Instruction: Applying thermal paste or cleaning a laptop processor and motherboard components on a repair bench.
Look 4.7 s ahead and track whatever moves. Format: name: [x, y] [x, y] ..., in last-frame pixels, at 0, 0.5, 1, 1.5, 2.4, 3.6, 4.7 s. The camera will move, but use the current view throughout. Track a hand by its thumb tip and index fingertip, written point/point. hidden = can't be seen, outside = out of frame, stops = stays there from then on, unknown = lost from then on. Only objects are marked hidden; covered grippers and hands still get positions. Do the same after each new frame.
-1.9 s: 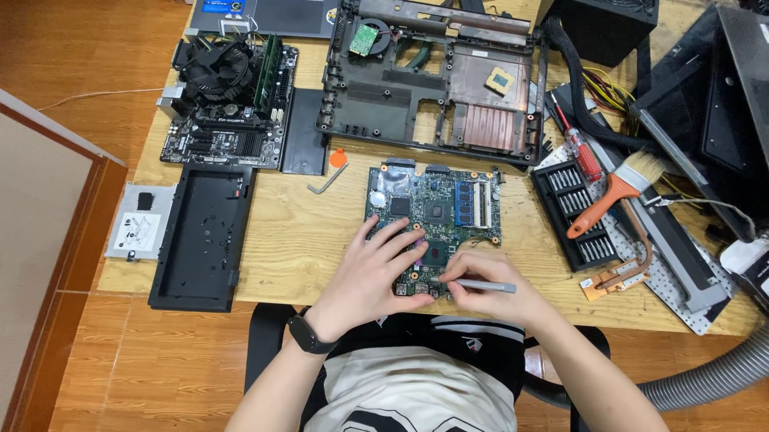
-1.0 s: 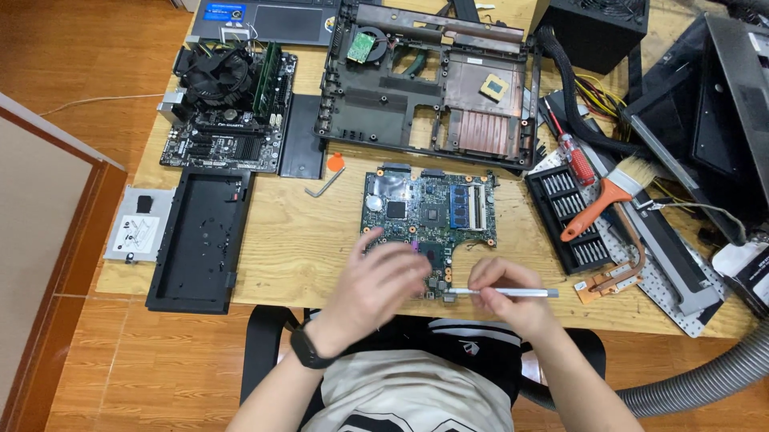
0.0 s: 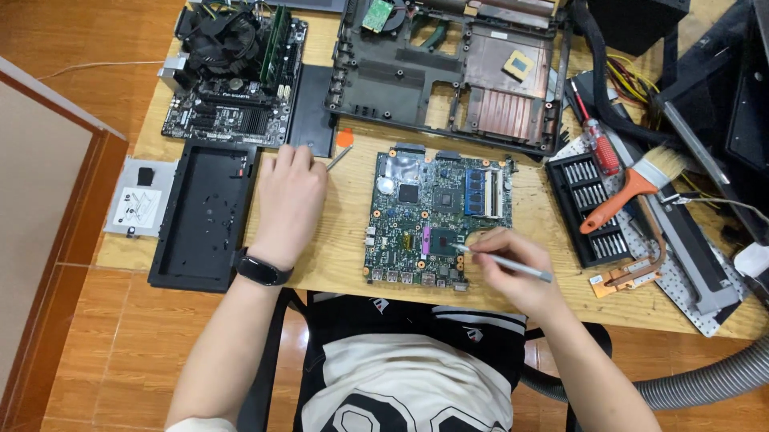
silver precision screwdriver: [505, 262] [511, 264] [504, 266] [480, 280] [471, 277] stops
metal L-shaped hex key: [332, 163] [389, 242] [365, 213] [380, 244] [399, 267] [396, 272] [394, 273]
left hand: [322, 175]/[317, 170] [372, 247]/[369, 238] [367, 218]/[372, 206] [383, 250]/[391, 244] [385, 271]/[387, 260] stops
right hand: [477, 262]/[477, 257] [484, 259]/[484, 255] [479, 262]/[478, 259] [457, 283]/[447, 270] [446, 284]/[439, 271] stops

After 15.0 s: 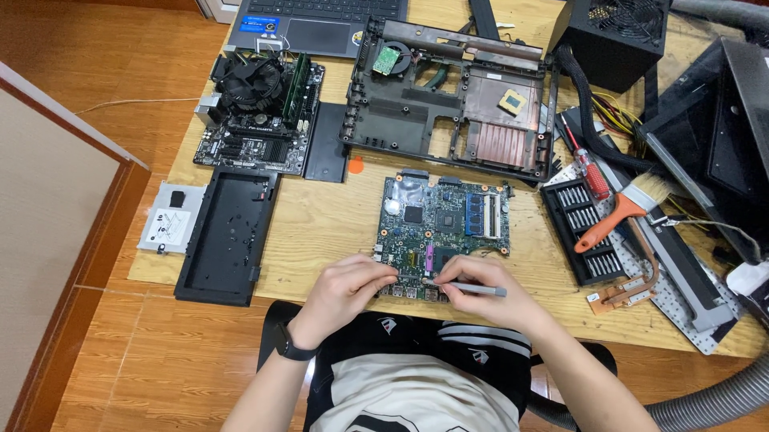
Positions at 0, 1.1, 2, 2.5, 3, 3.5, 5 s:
green laptop motherboard: [440, 236] [440, 236] [410, 263] [392, 263] [398, 264] [435, 282] [452, 260]
silver precision screwdriver: [469, 288] [478, 299] [501, 304] [489, 304] [512, 254] [515, 232] hidden
metal L-shaped hex key: [401, 277] hidden [356, 223] [311, 330] [362, 369] hidden [447, 190]
left hand: [391, 282]/[392, 272] [378, 249]/[383, 244] [350, 220]/[356, 217] [295, 321]/[314, 324] [352, 361]/[371, 357] [461, 385]/[467, 381] [445, 190]/[447, 187]
right hand: [446, 294]/[442, 285] [454, 307]/[448, 284] [469, 319]/[475, 291] [455, 324]/[469, 272] [485, 267]/[483, 235] [491, 239]/[493, 204] outside/[596, 388]

